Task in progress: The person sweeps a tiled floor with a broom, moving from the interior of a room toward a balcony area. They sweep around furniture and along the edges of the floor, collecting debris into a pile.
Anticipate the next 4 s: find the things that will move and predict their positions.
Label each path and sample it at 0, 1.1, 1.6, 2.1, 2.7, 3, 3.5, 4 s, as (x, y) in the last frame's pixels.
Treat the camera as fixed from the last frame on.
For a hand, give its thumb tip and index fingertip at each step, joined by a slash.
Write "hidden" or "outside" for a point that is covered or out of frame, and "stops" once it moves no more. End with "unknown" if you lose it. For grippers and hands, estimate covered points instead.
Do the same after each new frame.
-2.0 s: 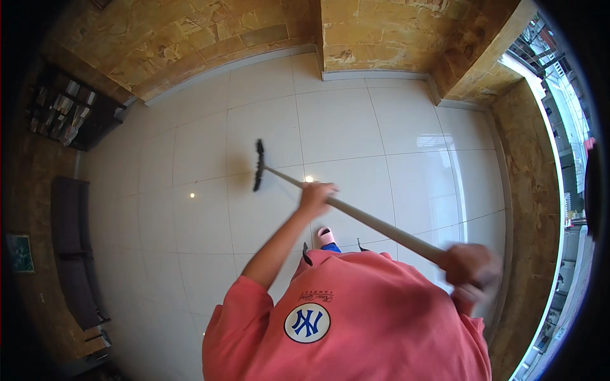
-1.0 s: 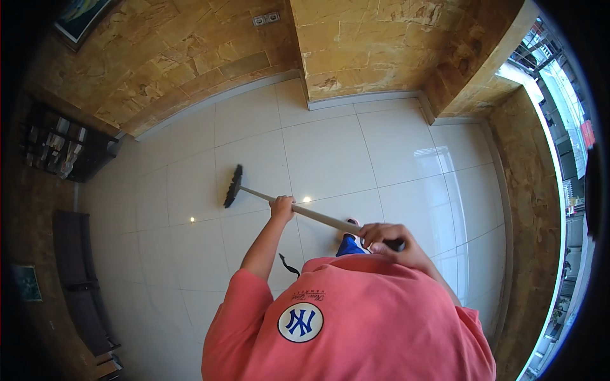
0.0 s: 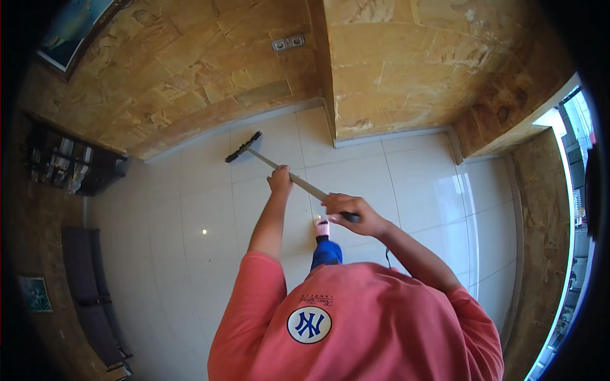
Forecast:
long-handled broom with black bristles: (295, 179) (283, 127) (304, 109) (354, 149) (362, 196) (435, 252) (419, 272) (453, 310)
left hand: (296, 178)/(289, 170) (302, 136)/(297, 138) (328, 117)/(319, 123) (377, 175)/(361, 174) (362, 213)/(362, 211) (426, 262)/(419, 255) (395, 269)/(395, 265) (434, 306)/(429, 299)
right hand: (330, 220)/(334, 218) (280, 119)/(290, 126) (313, 115)/(324, 126) (453, 131)/(446, 166) (450, 284)/(446, 290) unknown

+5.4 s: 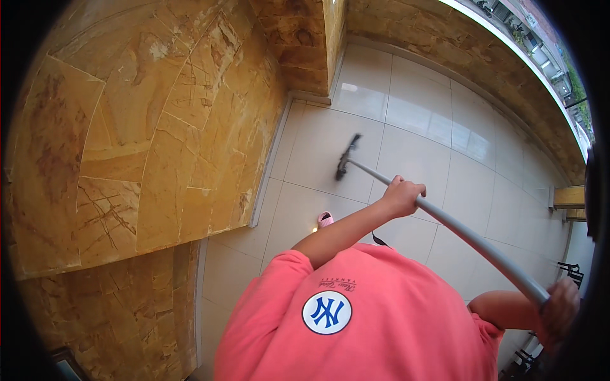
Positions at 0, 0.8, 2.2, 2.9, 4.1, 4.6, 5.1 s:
long-handled broom with black bristles: (427, 206) (393, 184) (459, 104) (456, 124) (433, 42) (428, 38) (469, 41)
left hand: (415, 203)/(421, 199) (388, 188)/(392, 183) (445, 128)/(444, 127) (457, 118)/(451, 115) (430, 82)/(428, 82) (419, 73)/(414, 73) (462, 69)/(458, 69)
right hand: (554, 327)/(546, 333) (559, 293)/(550, 299) (586, 168)/(576, 176) unknown

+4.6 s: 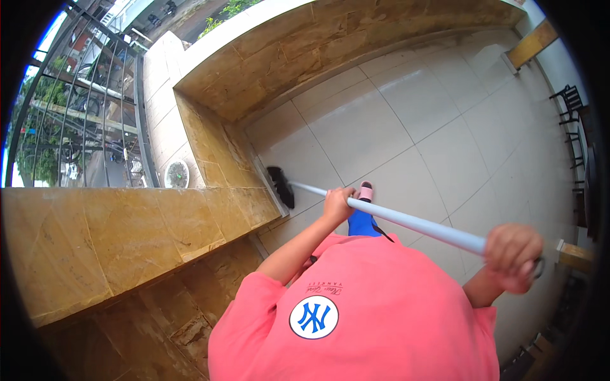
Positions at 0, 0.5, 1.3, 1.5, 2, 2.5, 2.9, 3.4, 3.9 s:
long-handled broom with black bristles: (358, 204) (412, 134) (389, 101) (327, 111) (390, 82) (332, 89) (365, 79) (402, 100) (382, 100)
left hand: (359, 194)/(354, 196) (404, 144)/(399, 144) (379, 123)/(376, 120) (315, 133)/(320, 129) (395, 114)/(391, 111) (328, 121)/(337, 118) (362, 113)/(369, 106) (409, 134)/(411, 132) (376, 134)/(378, 131)

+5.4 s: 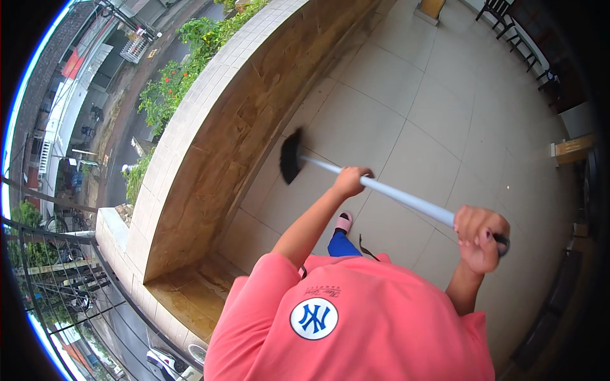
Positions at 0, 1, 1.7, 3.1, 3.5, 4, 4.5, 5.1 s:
long-handled broom with black bristles: (373, 184) (430, 174) (380, 119) (484, 92) (426, 83) (496, 90) (435, 75) (483, 44)
left hand: (365, 181)/(371, 177) (413, 178)/(418, 174) (361, 148)/(369, 148) (474, 120)/(472, 118) (398, 108)/(402, 108) (483, 115)/(485, 115) (406, 96)/(412, 96) (478, 73)/(479, 72)
right hand: (486, 235)/(480, 243) (513, 255)/(514, 259) (506, 121)/(505, 132) (537, 100)/(545, 109) (508, 94)/(510, 103) (542, 96)/(547, 103) (500, 83)/(504, 88) unknown

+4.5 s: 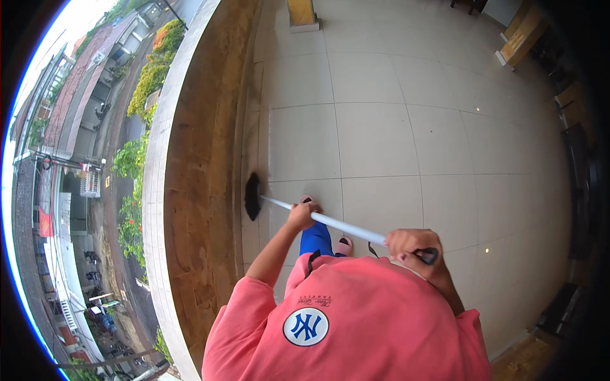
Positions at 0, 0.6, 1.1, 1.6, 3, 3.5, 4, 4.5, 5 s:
long-handled broom with black bristles: (322, 219) (366, 145) (307, 132) (339, 101) (335, 63) (345, 18) (314, 18) (288, 17) (329, 0)
left hand: (314, 219)/(321, 212) (382, 155)/(384, 148) (322, 154)/(327, 147) (356, 129)/(360, 122) (331, 98)/(335, 92) (359, 45)/(359, 44) (333, 53)/(335, 53) (296, 50)/(301, 48) (350, 31)/(353, 30)
right hand: (402, 255)/(411, 259) (526, 314)/(530, 285) (367, 120)/(380, 122) (504, 105)/(505, 101) (390, 19)/(398, 20) outside outside outside outside

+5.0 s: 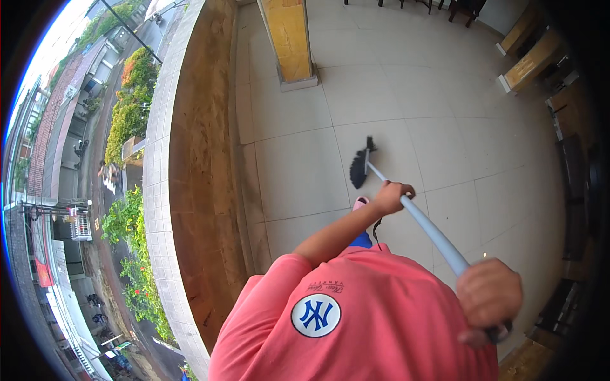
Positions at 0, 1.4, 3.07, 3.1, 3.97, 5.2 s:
long-handled broom with black bristles: (410, 206) (389, 124) (463, 82) (469, 83) (484, 202) (389, 343)
left hand: (408, 201)/(411, 196) (360, 150)/(366, 146) (459, 122)/(460, 122) (461, 120)/(461, 119) (458, 222)/(457, 221) (392, 336)/(397, 334)
right hand: (456, 333)/(477, 322) (500, 132)/(504, 142) (501, 56)/(505, 65) (520, 58)/(521, 70) (529, 269)/(518, 282) unknown

